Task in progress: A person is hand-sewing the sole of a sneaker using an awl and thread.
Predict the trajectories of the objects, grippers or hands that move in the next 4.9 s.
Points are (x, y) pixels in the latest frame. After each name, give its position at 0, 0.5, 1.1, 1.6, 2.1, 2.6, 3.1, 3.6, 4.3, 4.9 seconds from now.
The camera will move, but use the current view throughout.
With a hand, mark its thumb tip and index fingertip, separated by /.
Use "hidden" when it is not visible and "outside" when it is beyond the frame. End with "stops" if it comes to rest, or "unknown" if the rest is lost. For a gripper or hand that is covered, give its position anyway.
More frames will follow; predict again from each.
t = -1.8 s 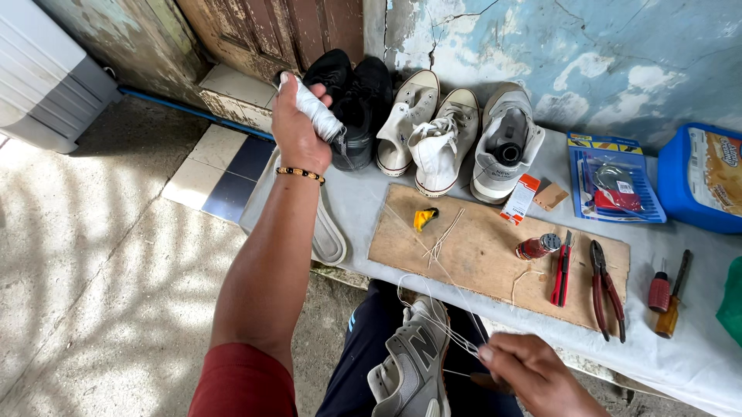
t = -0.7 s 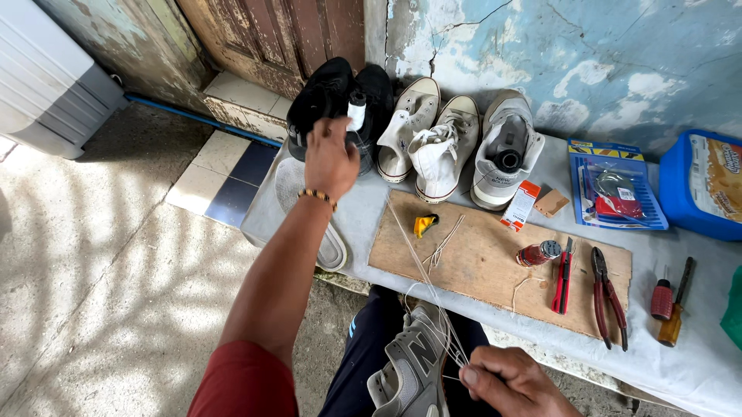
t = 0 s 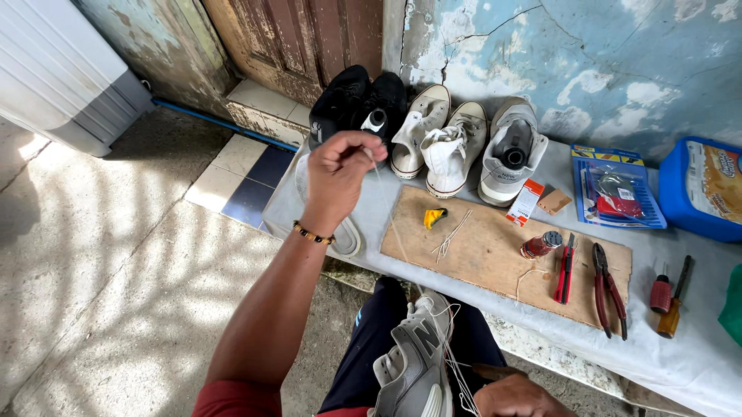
length of white sewing thread: (400, 249) (452, 316) (461, 316) (436, 258) (429, 281) (474, 329) (450, 304) (464, 336) (397, 313) (388, 314)
left hand: (370, 151)/(379, 143) (396, 260)/(405, 241) (417, 290)/(422, 288) (342, 237)/(347, 238) (371, 253)/(376, 252) (463, 338)/(470, 324) (376, 301)/(389, 299) (455, 348)/(455, 296) (377, 326)/(384, 323) (414, 341)/(420, 349)
right hand: outside (477, 322)/(482, 320) (516, 296)/(509, 284) (543, 288)/(542, 276) (502, 315)/(504, 315) (489, 333)/(492, 334) (484, 323)/(481, 319) (472, 340)/(465, 334) (470, 354)/(466, 341) (446, 367)/(450, 382)

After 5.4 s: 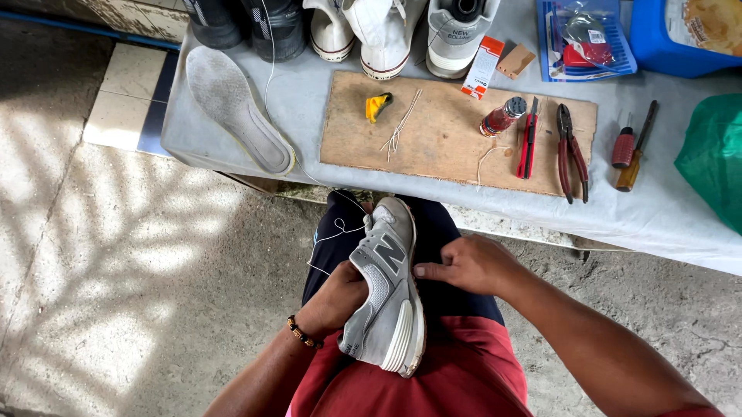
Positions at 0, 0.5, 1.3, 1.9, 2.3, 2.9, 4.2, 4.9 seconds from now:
grey sneaker with dark N logo: (387, 285) (385, 283) (374, 288) (374, 285) (371, 288) (371, 288) (375, 263) (380, 272)
wooden-handled awl: hidden (497, 228) (424, 272) (465, 265) (435, 284) (437, 287) (420, 278) (433, 282)
length of white sewing thread: (339, 229) (439, 247) (447, 244) (442, 240) (430, 246) stops
left hand: (347, 262)/(352, 266) (343, 277)/(347, 280) (346, 310)/(350, 310) (344, 311)/(348, 311) (352, 312)/(355, 310) (354, 305)/(357, 302) (328, 275)/(334, 275) (387, 286)/(389, 284)
right hand: (414, 270)/(448, 281) (483, 218)/(502, 255) (416, 281)/(411, 276) (463, 247)/(458, 230) (447, 298)/(426, 277) (449, 298)/(426, 285) (431, 287)/(418, 287) (410, 294)/(441, 293)

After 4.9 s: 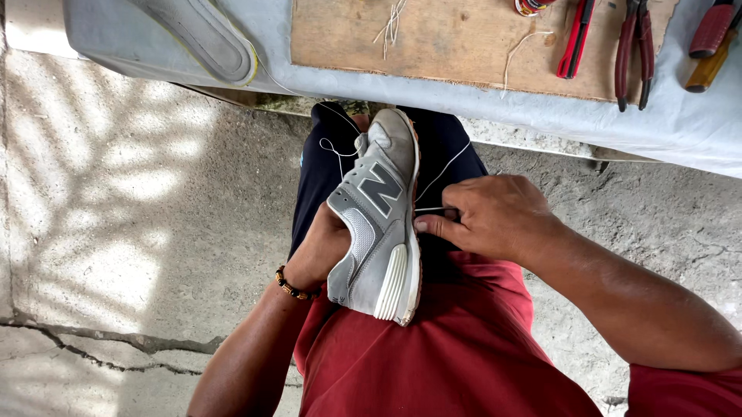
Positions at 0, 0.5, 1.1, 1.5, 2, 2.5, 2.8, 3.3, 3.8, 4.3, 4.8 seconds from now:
wooden-handled awl: (445, 211) (453, 218) (443, 206) (448, 207) (558, 228) (464, 200) (444, 198) (456, 205) (496, 231) (448, 201) (498, 236)
length of white sewing thread: (443, 170) (429, 208) (423, 203) (426, 204) (475, 182) (441, 182) (431, 179) (438, 185) (445, 199) (451, 194) (444, 218)
left hand: (388, 216)/(390, 214) (374, 210)/(375, 208) (337, 215)/(337, 219) (334, 211)/(333, 193) (355, 214)/(360, 202) (335, 230)/(329, 240) (332, 221)/(331, 202) (374, 225)/(377, 229) (372, 227)/(374, 231) (356, 224)/(357, 228) (327, 228)/(334, 221)
right hand: (416, 224)/(453, 220) (454, 213)/(446, 229) (447, 208)/(437, 202) (460, 208)/(448, 203) (582, 197)/(547, 165) (448, 200)/(436, 173) (428, 199)/(424, 183) (435, 212)/(427, 188) (482, 186)/(469, 188) (426, 207)/(422, 176) (494, 197)/(477, 223)

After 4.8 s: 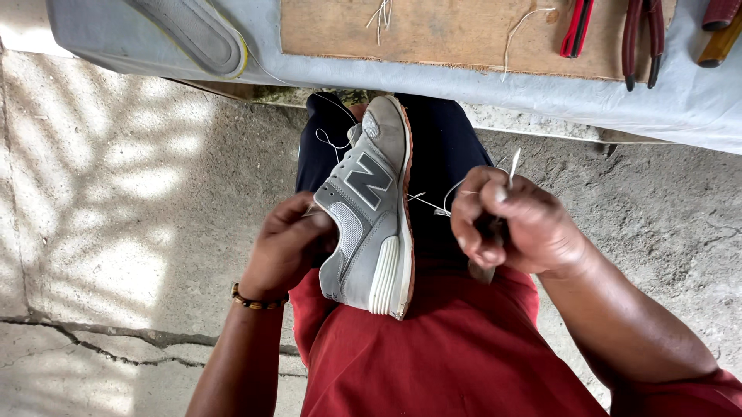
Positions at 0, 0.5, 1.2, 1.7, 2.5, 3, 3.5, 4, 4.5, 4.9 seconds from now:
wooden-handled awl: (496, 226) (422, 190) (421, 200) (479, 179) (447, 228) (447, 216) (424, 209) (411, 212) (421, 206) (428, 212)
length of white sewing thread: (441, 208) (422, 188) (418, 197) (451, 167) (430, 207) (433, 200) (416, 195) (405, 198) (411, 193) (413, 200)
left hand: (324, 222)/(331, 215) (329, 216)/(318, 220) (301, 198)/(289, 215) (344, 220)/(346, 209) (373, 231)/(374, 222) (376, 227)/(377, 217) (373, 221)/(374, 211) (371, 217)/(373, 207) (327, 220)/(328, 225) (351, 219)/(360, 214)
right hand: (490, 186)/(474, 213) (389, 221)/(416, 211) (395, 221)/(418, 223) (474, 168)/(472, 147) (457, 239)/(430, 215) (465, 229)/(429, 212) (440, 209)/(407, 211) (417, 212)/(401, 217) (434, 208)/(422, 205) (419, 222)/(423, 220)

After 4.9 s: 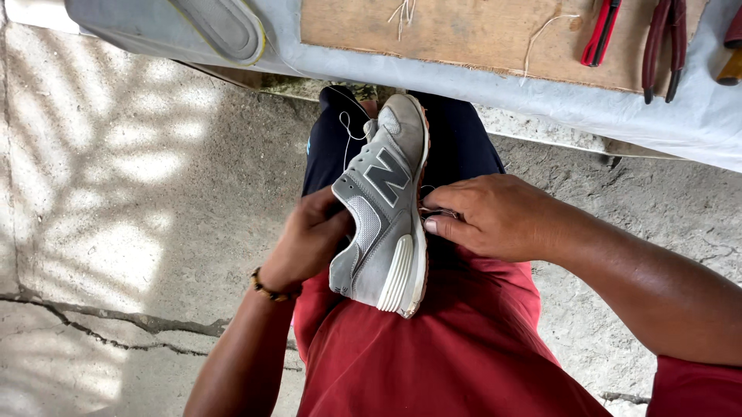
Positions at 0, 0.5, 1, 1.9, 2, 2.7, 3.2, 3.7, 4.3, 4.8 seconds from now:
wooden-handled awl: (441, 212) (451, 213) (465, 206) (457, 213) (454, 206) (468, 216) (618, 230) (459, 206) (441, 197) (433, 208)
length of white sewing thread: (427, 199) (439, 205) (443, 202) (431, 202) (428, 200) (437, 207) (495, 171) (444, 185) (436, 204) (431, 217)
left hand: (363, 215)/(371, 210) (398, 216)/(399, 226) (395, 208)/(395, 220) (320, 201)/(327, 182) (323, 201)/(321, 173) (374, 221)/(379, 209) (374, 222)/(378, 215) (335, 218)/(320, 229) (373, 231)/(368, 232) (339, 206)/(322, 210)
right hand: (432, 222)/(434, 220) (436, 230)/(459, 221) (439, 227)/(483, 221) (459, 214)/(443, 201) (460, 209)/(450, 201) (473, 215)/(460, 211) (666, 222)/(602, 143) (450, 209)/(439, 170) (414, 242)/(448, 220) (408, 241)/(439, 239)

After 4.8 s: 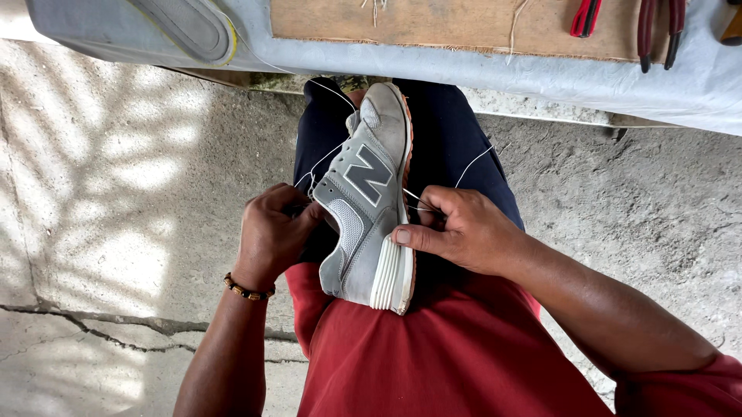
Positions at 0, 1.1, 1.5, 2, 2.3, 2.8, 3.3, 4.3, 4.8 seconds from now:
grey sneaker with dark N logo: (365, 202) (363, 205) (358, 201) (363, 200) (376, 201) (359, 202) (361, 206) (373, 204) (382, 202)
wooden-handled awl: (420, 199) (469, 185) (457, 222) (447, 214) (441, 207) (425, 210) (422, 214) (425, 215) (468, 202)
length of white sewing thread: (423, 207) (445, 166) (445, 166) (445, 166) (445, 166) (445, 166) (442, 171) (447, 167) (437, 199)
left hand: (327, 203)/(310, 208) (373, 258)/(379, 229) (385, 241)/(390, 217) (354, 230)/(357, 215) (350, 227)/(351, 214) (373, 223)/(373, 210) (364, 220)/(362, 202) (373, 226)/(391, 222) (386, 216)/(392, 218)
right hand: (395, 236)/(428, 230) (492, 205)/(462, 179) (469, 232)/(440, 209) (478, 227)/(438, 207) (470, 212)/(433, 205) (440, 216)/(405, 213) (438, 224)/(411, 209) (426, 235)/(419, 221) (444, 233)/(488, 221)

